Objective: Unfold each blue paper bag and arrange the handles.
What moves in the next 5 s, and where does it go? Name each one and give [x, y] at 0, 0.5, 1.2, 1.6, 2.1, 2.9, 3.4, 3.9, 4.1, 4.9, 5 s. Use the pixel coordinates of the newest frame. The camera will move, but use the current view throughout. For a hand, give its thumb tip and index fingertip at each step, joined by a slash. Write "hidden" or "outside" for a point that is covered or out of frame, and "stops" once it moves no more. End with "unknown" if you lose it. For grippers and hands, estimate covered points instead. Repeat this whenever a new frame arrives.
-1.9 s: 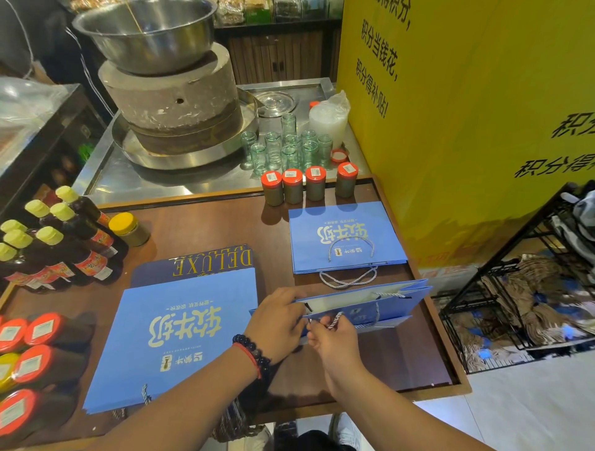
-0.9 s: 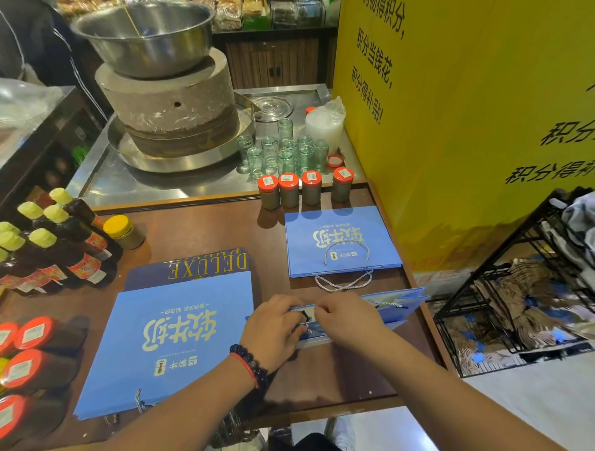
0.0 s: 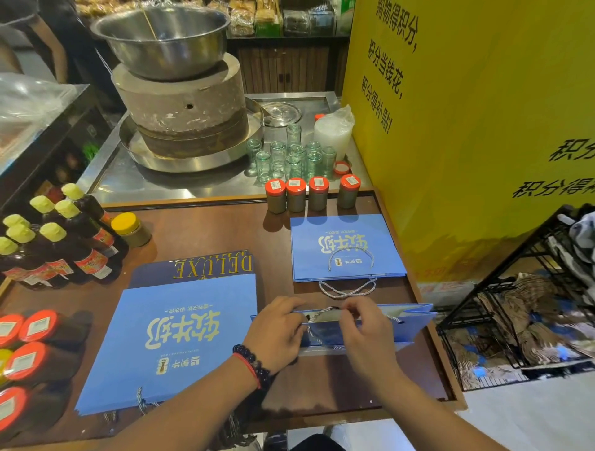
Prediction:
blue paper bag with rope handles: [337, 329] [358, 326] [346, 328] [347, 325] [350, 306] [339, 332] [339, 332] [338, 332] [339, 335] [356, 280] [353, 270]
left hand: [301, 328]/[303, 326] [303, 318]/[304, 321] [300, 321]/[309, 307] [302, 323]/[312, 313] [306, 322]/[315, 315] [327, 408]/[323, 377] [315, 400]/[314, 373] [303, 385]/[295, 363] [296, 375]/[280, 357] [303, 298]/[303, 294] [311, 282]/[310, 279]
right hand: [343, 309]/[339, 314] [302, 363]/[313, 378] [356, 296]/[359, 301] [390, 262]/[393, 256] [390, 294]/[379, 293] [334, 417]/[331, 393] [357, 401]/[360, 386] [396, 384]/[396, 365] [403, 364]/[407, 358] [426, 313]/[423, 296] [417, 294]/[414, 283]

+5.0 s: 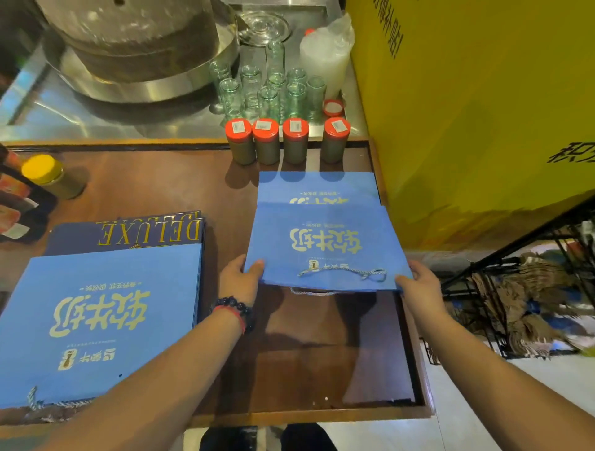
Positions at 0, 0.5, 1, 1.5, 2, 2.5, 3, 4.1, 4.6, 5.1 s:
blue paper bag with rope handles: [325, 244] [321, 211] stops
blue paper bag with rope handles: [98, 318] [98, 318] [98, 318] [114, 317] [115, 315] [136, 314] [252, 317] [301, 350] [287, 341] [293, 327]
left hand: [265, 262]/[264, 258] [272, 248]/[266, 234] [271, 245]/[267, 231] [128, 263]/[132, 246] [21, 333]/[21, 301] [33, 339]/[51, 281] [149, 387]/[185, 314] [246, 322]/[221, 345] [232, 316]/[205, 338] [223, 298]/[220, 305]
right hand: [398, 283]/[397, 268] [387, 252]/[376, 238] [349, 238]/[346, 226] [213, 265]/[222, 261] [174, 300]/[194, 285] [221, 295]/[220, 304] [342, 315]/[344, 322] [331, 308]/[351, 332] [295, 329]/[303, 334] [420, 266]/[437, 299]

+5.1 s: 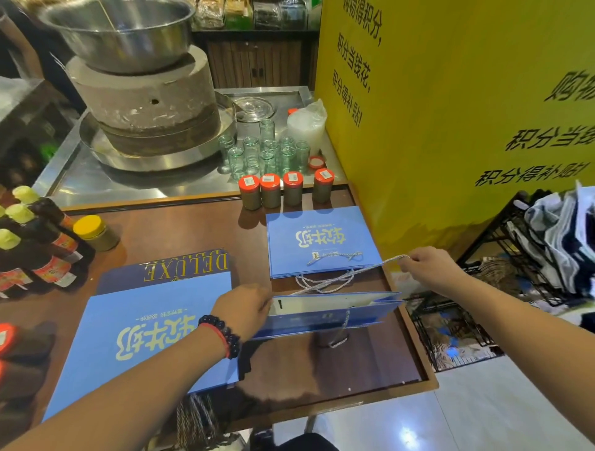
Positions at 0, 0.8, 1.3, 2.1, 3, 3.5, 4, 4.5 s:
blue paper bag with rope handles: [321, 313] [333, 320] [330, 320] [324, 322] [324, 319] [327, 313] [315, 310] [317, 309]
left hand: [269, 294]/[265, 302] [344, 300]/[341, 303] [339, 303]/[333, 308] [336, 303]/[348, 305] [339, 296]/[337, 304] [332, 288]/[335, 285] [273, 319]/[274, 316] [262, 314]/[266, 310]
right hand: [401, 257]/[417, 277] [350, 297]/[361, 299] [352, 300]/[348, 290] [360, 307]/[339, 270] [347, 298]/[353, 305] [362, 295]/[373, 307] [370, 287]/[371, 294] [334, 333]/[337, 341]

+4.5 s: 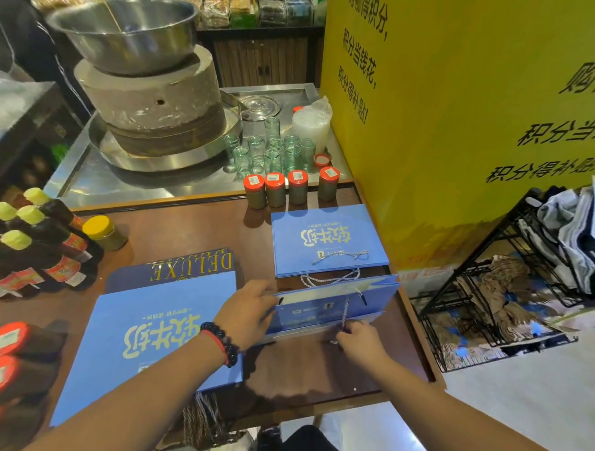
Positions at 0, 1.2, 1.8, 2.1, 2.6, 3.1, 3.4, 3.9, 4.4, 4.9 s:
left hand: [266, 314]/[270, 310] [269, 306]/[273, 303] [275, 303]/[275, 304] [274, 308]/[274, 309] [282, 309]/[280, 301] [279, 321]/[281, 314] [278, 331]/[284, 318] [272, 316]/[277, 313] [274, 314]/[277, 311] [274, 300]/[281, 291]
right hand: [339, 333]/[342, 343] [291, 332]/[288, 323] [284, 318]/[291, 315] [279, 315]/[287, 313] [285, 316]/[279, 315] [295, 296]/[301, 309] [286, 309]/[288, 318] [303, 306]/[296, 308] [268, 346]/[274, 354] [294, 316]/[306, 329]

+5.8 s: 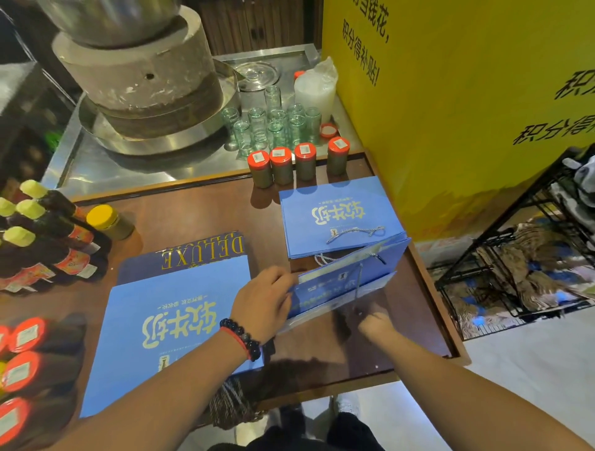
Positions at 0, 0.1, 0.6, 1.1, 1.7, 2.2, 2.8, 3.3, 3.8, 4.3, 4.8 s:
blue paper bag with rope handles: [337, 285] [338, 285] [344, 285] [345, 283] [347, 285] [347, 285] [346, 284] [344, 281] [356, 289] [362, 298] [362, 298]
left hand: [286, 297]/[293, 286] [289, 291]/[290, 286] [292, 293]/[291, 291] [295, 289]/[296, 284] [296, 290]/[297, 285] [296, 295]/[294, 294] [302, 295]/[299, 287] [298, 286]/[295, 286] [304, 309]/[299, 305] [302, 315]/[300, 315] [304, 314]/[304, 310]
right hand: [351, 315]/[349, 314] [356, 322]/[361, 328] [329, 319]/[323, 316] [310, 307]/[306, 303] [304, 302]/[303, 298] [300, 300]/[300, 295] [302, 303]/[300, 301] [299, 316]/[290, 302] [312, 285]/[310, 290] [314, 294]/[311, 292] [310, 298]/[301, 297]

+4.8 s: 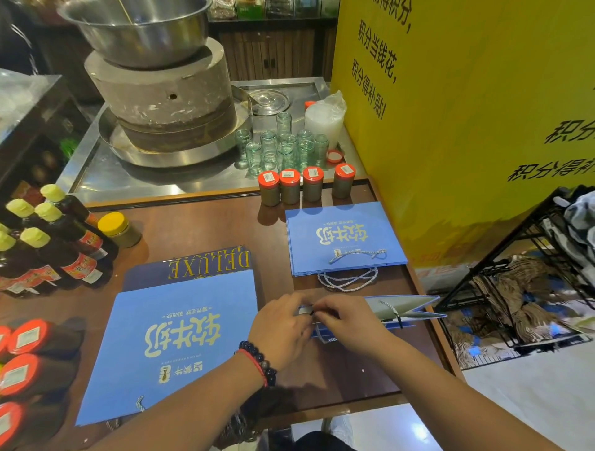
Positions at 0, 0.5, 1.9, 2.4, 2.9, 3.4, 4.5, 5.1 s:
blue paper bag with rope handles: [368, 316] [358, 313] [347, 320] [358, 317] [344, 312] [341, 318] [341, 319] [355, 335]
left hand: [311, 329]/[311, 325] [309, 324]/[307, 318] [318, 310]/[309, 311] [316, 315]/[312, 309] [313, 348]/[320, 344] [341, 385]/[336, 355] [306, 379]/[290, 348] [297, 370]/[300, 364]
right hand: [319, 313]/[310, 312] [318, 341]/[318, 329] [363, 300]/[359, 288] [405, 270]/[406, 262] [387, 345]/[377, 341] [363, 400]/[361, 372] [402, 354]/[402, 340] [434, 360]/[424, 349]

